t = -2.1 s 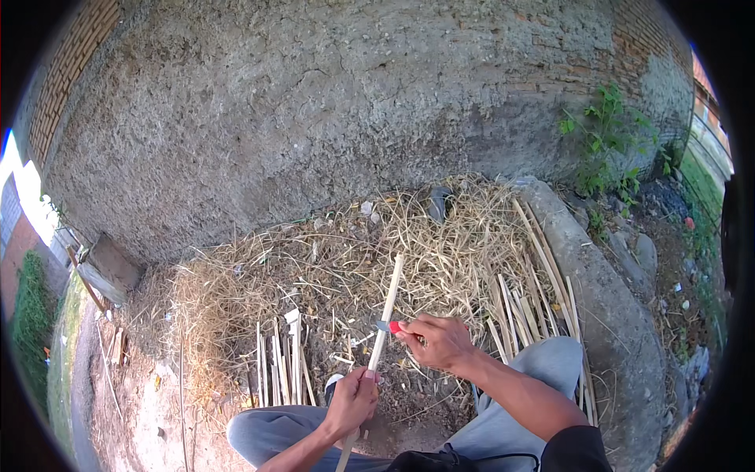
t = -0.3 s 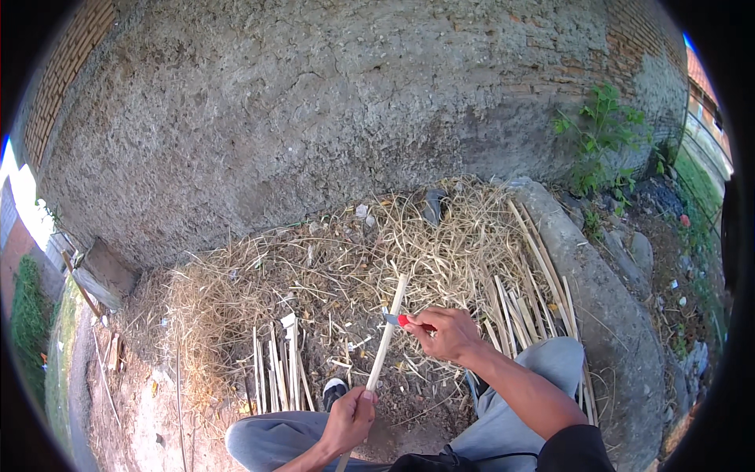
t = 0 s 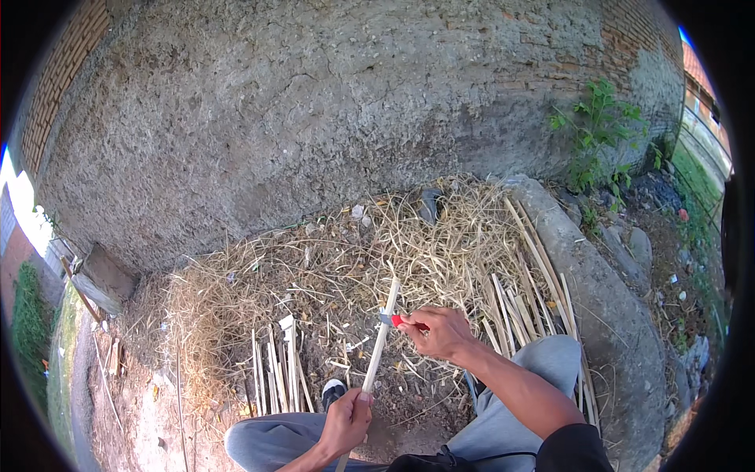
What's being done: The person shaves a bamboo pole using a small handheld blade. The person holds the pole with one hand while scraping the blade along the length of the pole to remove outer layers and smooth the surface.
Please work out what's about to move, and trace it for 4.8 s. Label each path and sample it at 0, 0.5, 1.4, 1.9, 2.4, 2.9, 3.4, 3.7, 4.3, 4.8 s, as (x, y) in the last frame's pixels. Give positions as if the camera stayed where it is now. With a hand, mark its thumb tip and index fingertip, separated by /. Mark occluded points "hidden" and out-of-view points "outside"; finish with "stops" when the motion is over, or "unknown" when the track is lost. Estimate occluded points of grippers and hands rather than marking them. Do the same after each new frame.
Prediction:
long thin bamboo strip: (366, 393) (365, 397) (369, 390) (370, 387) (376, 389) (379, 393) (388, 394) (383, 387) (381, 382) (390, 387)
red utility knife: (409, 324) (415, 314) (432, 293) (454, 287) (439, 289) (441, 291) (461, 280) (461, 290) (427, 325) (448, 312)
left hand: (366, 396)/(371, 406) (366, 400)/(372, 408) (366, 391)/(374, 402) (369, 389)/(378, 398) (374, 391)/(383, 399) (380, 395)/(382, 400) (387, 397)/(393, 404) (377, 389)/(389, 401) (373, 377)/(393, 390) (346, 464)/(336, 455)
right hand: (403, 326)/(411, 326) (409, 315)/(414, 315) (424, 294)/(425, 299) (427, 289)/(433, 287) (418, 299)/(422, 283) (429, 288)/(428, 280) (443, 271)/(441, 278) (438, 288)/(444, 292) (404, 317)/(405, 327) (423, 305)/(428, 316)

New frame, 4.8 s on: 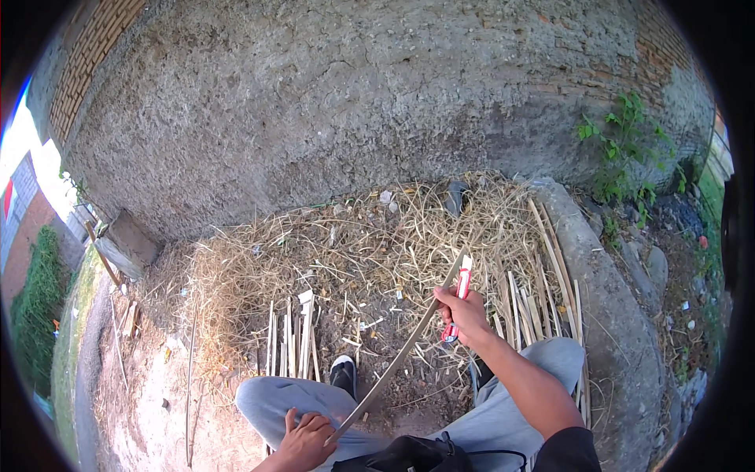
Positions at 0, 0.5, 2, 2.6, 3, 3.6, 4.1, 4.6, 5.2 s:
long thin bamboo strip: (395, 363) (357, 316) (399, 289) (402, 288) (409, 290) (413, 290) (409, 283) (414, 262) (413, 266)
red utility knife: (459, 300) (515, 262) (477, 280) (485, 277) (488, 277) (495, 267) (464, 269) (417, 319) (444, 304)
left hand: (342, 432)/(335, 423) (332, 337)/(327, 324) (371, 314)/(357, 285) (355, 311)/(355, 300) (361, 310)/(362, 307) (344, 344)/(323, 309) (342, 374)/(339, 378) (391, 347)/(397, 348) (394, 342)/(406, 346)
right hand: (436, 290)/(439, 301) (512, 231)/(512, 245) (466, 262)/(463, 273) (473, 257)/(472, 268) (478, 254)/(475, 265) (491, 244)/(484, 253) (458, 272)/(457, 260) (415, 322)/(415, 308) (415, 313)/(424, 306)

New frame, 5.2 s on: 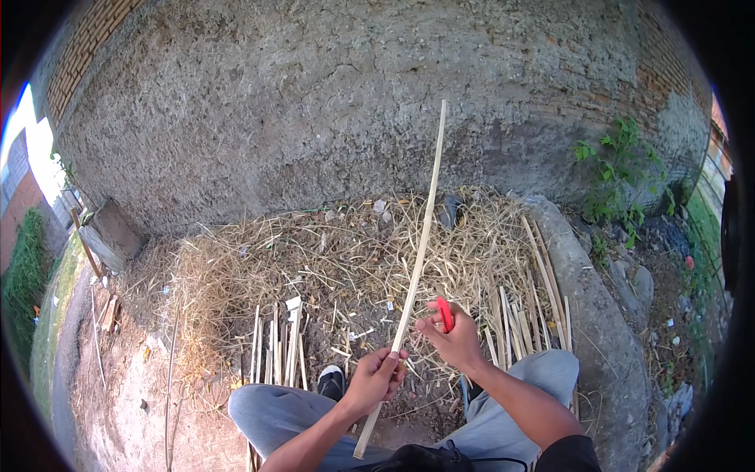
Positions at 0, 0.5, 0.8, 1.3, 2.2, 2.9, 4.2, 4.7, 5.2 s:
long thin bamboo strip: (416, 276) (456, 258) (446, 261) (425, 271) (443, 272) (439, 318) (456, 253) (415, 295) (395, 319)
red utility knife: (447, 316) (463, 293) (450, 293) (423, 346) (455, 305) (502, 261) (525, 269) (452, 297) (407, 344)
left hand: (395, 354)/(407, 357) (395, 380)/(401, 380) (395, 379)/(405, 383) (396, 374)/(406, 379) (389, 398)/(392, 404) (309, 433)/(310, 434) (412, 310)/(388, 263) (381, 352)/(376, 350) (361, 372)/(371, 380)
right hand: (418, 324)/(425, 318) (437, 294)/(437, 297) (441, 298)/(448, 286) (418, 351)/(421, 343) (448, 309)/(455, 307) (491, 262)/(495, 260) (517, 241)/(511, 251) (439, 295)/(433, 292) (402, 348)/(406, 327)

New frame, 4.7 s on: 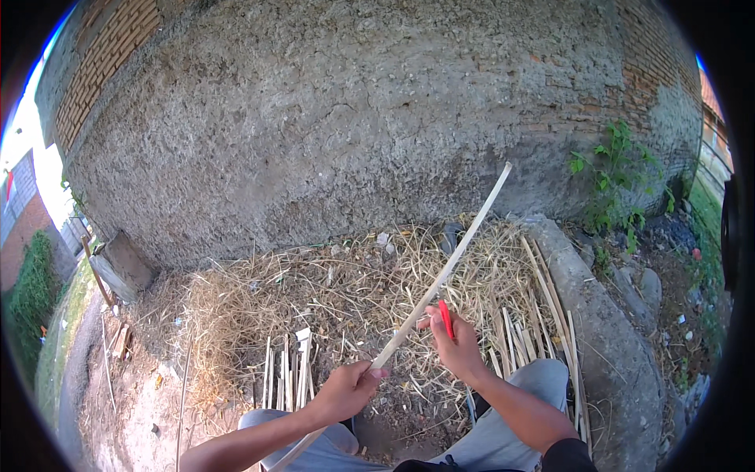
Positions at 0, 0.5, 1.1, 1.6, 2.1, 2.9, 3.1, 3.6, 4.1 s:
long thin bamboo strip: (412, 321) (397, 343) (397, 362) (394, 357) (387, 382) (376, 404) (369, 386) (403, 360) (401, 364)
red utility knife: (447, 321) (407, 365) (434, 330) (431, 328) (449, 314) (476, 301) (471, 316) (436, 339) (432, 328)
left hand: (382, 372)/(378, 372) (366, 392)/(376, 400) (371, 411)/(375, 417) (358, 421)/(361, 431) (325, 459)/(329, 462) outside (303, 462)/(306, 461) (373, 411)/(373, 407) (395, 382)/(404, 394)
right hand: (434, 319)/(429, 317) (403, 369)/(407, 351) (423, 340)/(430, 330) (425, 330)/(433, 322) (444, 313)/(449, 306) (470, 298)/(468, 307) (471, 293)/(455, 304) (415, 336)/(414, 341) (424, 330)/(425, 329)

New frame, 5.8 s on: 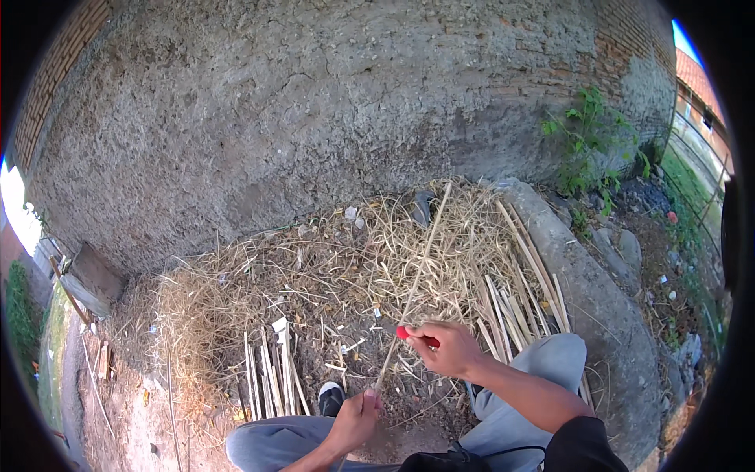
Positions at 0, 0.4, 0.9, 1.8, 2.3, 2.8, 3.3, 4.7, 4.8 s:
long thin bamboo strip: (388, 358) (382, 347) (389, 367) (362, 393) (361, 409) (355, 396) (380, 345) (368, 389) (367, 395)
red utility knife: (416, 337) (402, 359) (435, 308) (425, 307) (441, 290) (425, 298) (410, 344) (426, 306) (430, 299)
left hand: (371, 391)/(376, 411) (368, 384)/(374, 401) (370, 411)/(371, 417) outside outside (330, 458)/(335, 457) (366, 369)/(380, 378) (323, 455)/(336, 465) (320, 462)/(333, 471)
right hand: (415, 333)/(416, 327) (398, 366)/(400, 359) (427, 312)/(429, 308) (425, 305)/(427, 304) (440, 292)/(440, 293) (422, 300)/(420, 304) (402, 349)/(405, 344) (422, 306)/(427, 306) (426, 302)/(429, 301)

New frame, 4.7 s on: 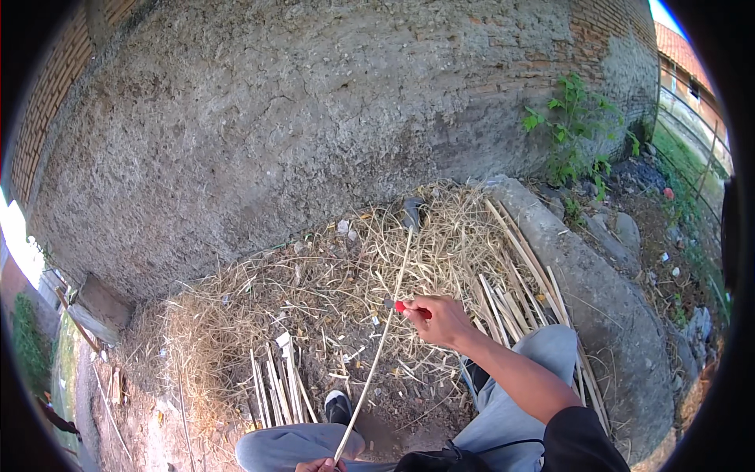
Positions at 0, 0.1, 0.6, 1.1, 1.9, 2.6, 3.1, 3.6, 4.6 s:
long thin bamboo strip: (365, 393) (365, 399) (377, 415) (377, 409) (349, 319) (350, 301) (373, 314) (369, 313) (351, 292)
red utility knife: (413, 310) (417, 304) (438, 284) (468, 276) (474, 259) (476, 268) (455, 277) (456, 280) (474, 264)
left hand: (326, 457)/(339, 467) (323, 465)/outside outside outside (298, 346)/(305, 350) (297, 327)/(291, 317) (343, 341)/(337, 320) (332, 340)/(335, 327) (302, 338)/(305, 321)
right hand: (410, 311)/(415, 310) (413, 306)/(417, 306) (432, 287)/(435, 287) (466, 254)/(463, 263) (470, 232)/(460, 237) (469, 243)/(462, 247) (441, 264)/(436, 269) (441, 265)/(434, 270) (460, 244)/(451, 243)

